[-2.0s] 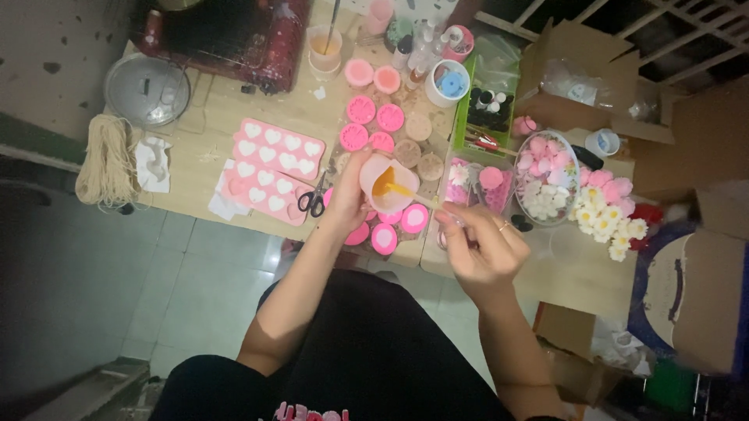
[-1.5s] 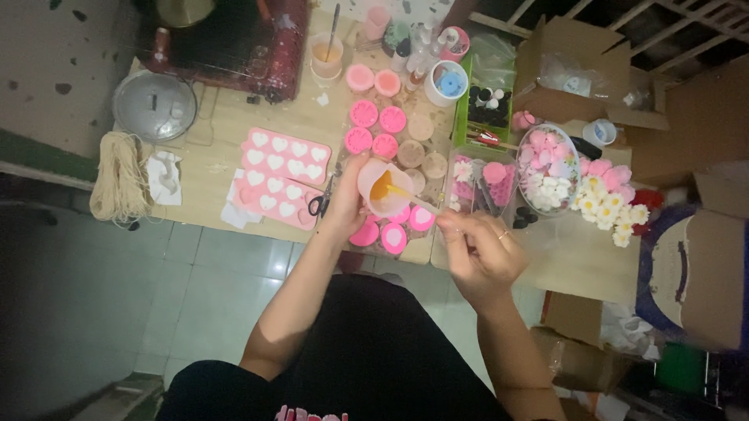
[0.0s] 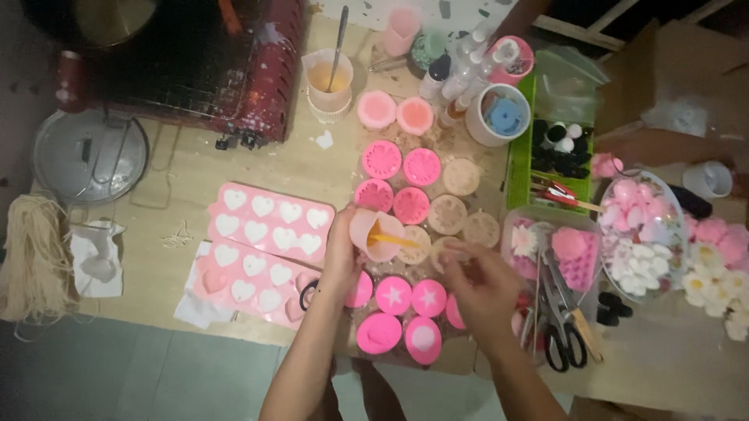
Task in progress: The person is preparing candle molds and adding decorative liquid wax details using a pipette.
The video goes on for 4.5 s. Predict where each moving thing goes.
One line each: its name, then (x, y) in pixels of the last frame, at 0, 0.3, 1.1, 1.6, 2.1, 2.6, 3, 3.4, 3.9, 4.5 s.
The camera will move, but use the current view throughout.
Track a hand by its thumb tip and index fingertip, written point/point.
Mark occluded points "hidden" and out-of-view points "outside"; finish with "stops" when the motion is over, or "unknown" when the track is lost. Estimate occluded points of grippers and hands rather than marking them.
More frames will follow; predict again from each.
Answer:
small translucent cup of yellow wax: (377, 235) (350, 202) (325, 219) (323, 220) (323, 221) (325, 224) (328, 225) (346, 217) (386, 218) (390, 216)
plastic pipette: (415, 246) (449, 195) (421, 161) (414, 159) (414, 159) (414, 160) (416, 162) (448, 186) (424, 223) (430, 224)
left hand: (347, 207)/(367, 215) (321, 181)/(341, 188) (293, 194)/(322, 196) (291, 196)/(322, 197) (291, 195)/(321, 197) (293, 197)/(324, 198) (296, 199)/(324, 199) (314, 192)/(342, 194) (355, 185)/(383, 193) (359, 186)/(386, 191)
right hand: (449, 258)/(452, 245) (489, 197)/(485, 194) (440, 162)/(440, 157) (432, 160)/(432, 159) (429, 160)/(430, 159) (427, 160)/(427, 158) (430, 163)/(430, 163) (496, 194)/(494, 203) (462, 235)/(462, 228) (460, 239)/(466, 225)

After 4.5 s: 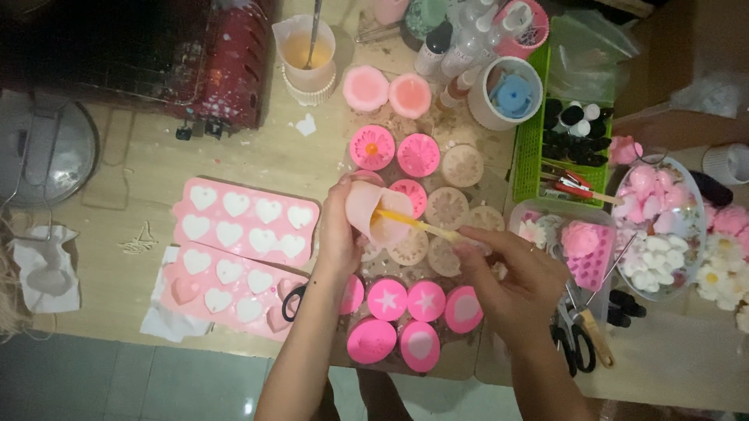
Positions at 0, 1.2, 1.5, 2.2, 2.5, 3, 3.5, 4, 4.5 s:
small translucent cup of yellow wax: (379, 214) (351, 218) (350, 220) (351, 221) (354, 222) (355, 222) (359, 223) stops
plastic pipette: (427, 228) (464, 158) (459, 159) (458, 156) stops
left hand: (342, 179)/(374, 184) (314, 188)/(343, 188) (313, 191)/(346, 192) (315, 191)/(346, 192) (319, 191)/(350, 194) (320, 192)/(352, 195) (325, 191)/(354, 194) (328, 192)/(355, 196) (328, 193)/(360, 198)
right hand: (463, 245)/(470, 230) (494, 161)/(491, 168) (487, 163)/(484, 163) (485, 161)/(482, 165) (483, 158)/(480, 163) (478, 156)/(476, 162) (483, 161)/(482, 168) (488, 158)/(484, 158) (482, 156)/(480, 161)

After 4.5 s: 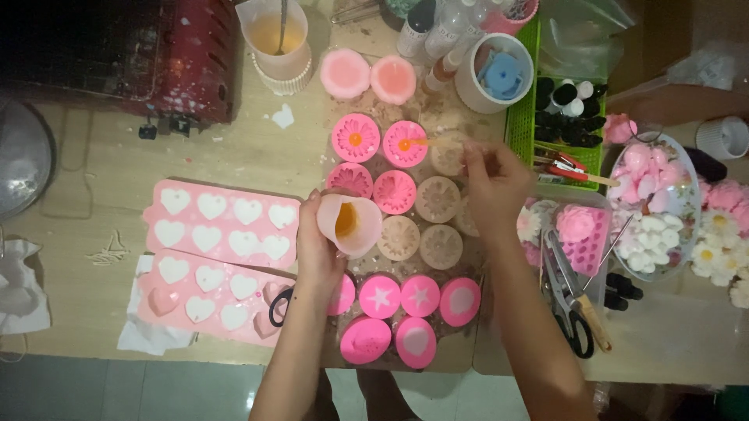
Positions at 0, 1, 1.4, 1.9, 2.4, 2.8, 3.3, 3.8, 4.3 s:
small translucent cup of yellow wax: (350, 223) (360, 222) (389, 227) (397, 232) (423, 243) (401, 232) (392, 242) stops
plastic pipette: (447, 143) (471, 178) (453, 250) (449, 247) (471, 259) (485, 249) (503, 165) (495, 163) (495, 164)
left hand: (311, 193)/(346, 197) (322, 193)/(352, 196) (351, 195)/(383, 198) (361, 199)/(390, 201) (388, 212)/(416, 219) (366, 207)/(392, 210) (358, 215)/(384, 215) stops
right hand: (470, 147)/(468, 152) (522, 192)/(517, 194) (514, 273)/(514, 265) (487, 271)/(491, 259) (500, 278)/(514, 262) (534, 265)/(538, 249) (536, 170)/(533, 172) (523, 169)/(521, 168) (517, 168)/(514, 169)

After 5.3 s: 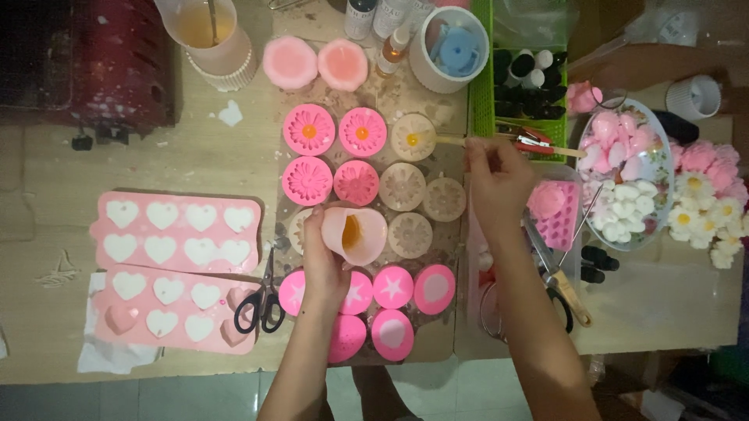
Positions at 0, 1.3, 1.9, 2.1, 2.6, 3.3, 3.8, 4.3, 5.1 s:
small translucent cup of yellow wax: (355, 234) (355, 234) (353, 233) (348, 235) (317, 236) (249, 232) (203, 246) (215, 243) (223, 241)
plastic pipette: (454, 140) (460, 139) (433, 255) (396, 252) (355, 253) (343, 230) (352, 193) (351, 194) (332, 196)
left hand: (315, 208)/(347, 208) (314, 211)/(342, 207) (311, 209)/(343, 205) (303, 208)/(337, 204) (268, 211)/(309, 208) (199, 218)/(233, 212) (149, 237)/(191, 226) (160, 230)/(202, 216) (169, 225)/(208, 215)
right hand: (474, 143)/(472, 146) (488, 144)/(487, 146) (517, 271)/(509, 272) (445, 270)/(446, 265) (387, 274)/(397, 254) (386, 239)/(387, 221) (388, 197)/(388, 189) (380, 202)/(382, 189) (353, 203)/(358, 196)

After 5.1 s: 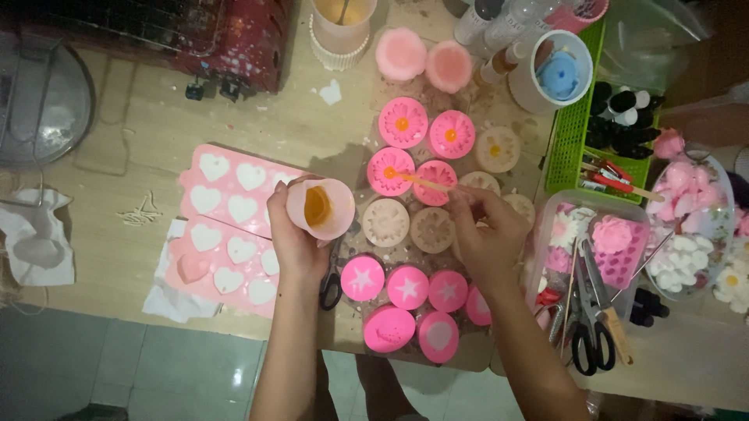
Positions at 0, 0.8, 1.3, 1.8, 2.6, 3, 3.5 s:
small translucent cup of yellow wax: (321, 208) (325, 210) (328, 210) (332, 211) (351, 216) (392, 229) (390, 225)
plastic pipette: (433, 185) (430, 180) (432, 183) (432, 177) (473, 246) (446, 251) (444, 250)
left hand: (278, 184)/(313, 182) (283, 186)/(317, 183) (285, 185)/(322, 183) (289, 185)/(329, 184) (308, 191)/(340, 186) (350, 195)/(384, 197) (350, 190)/(385, 196)
right hand: (455, 194)/(458, 189) (449, 190)/(453, 183) (458, 193)/(460, 188) (455, 188)/(458, 182) (560, 274)/(549, 279) (490, 277)/(493, 266) (478, 280)/(489, 264)

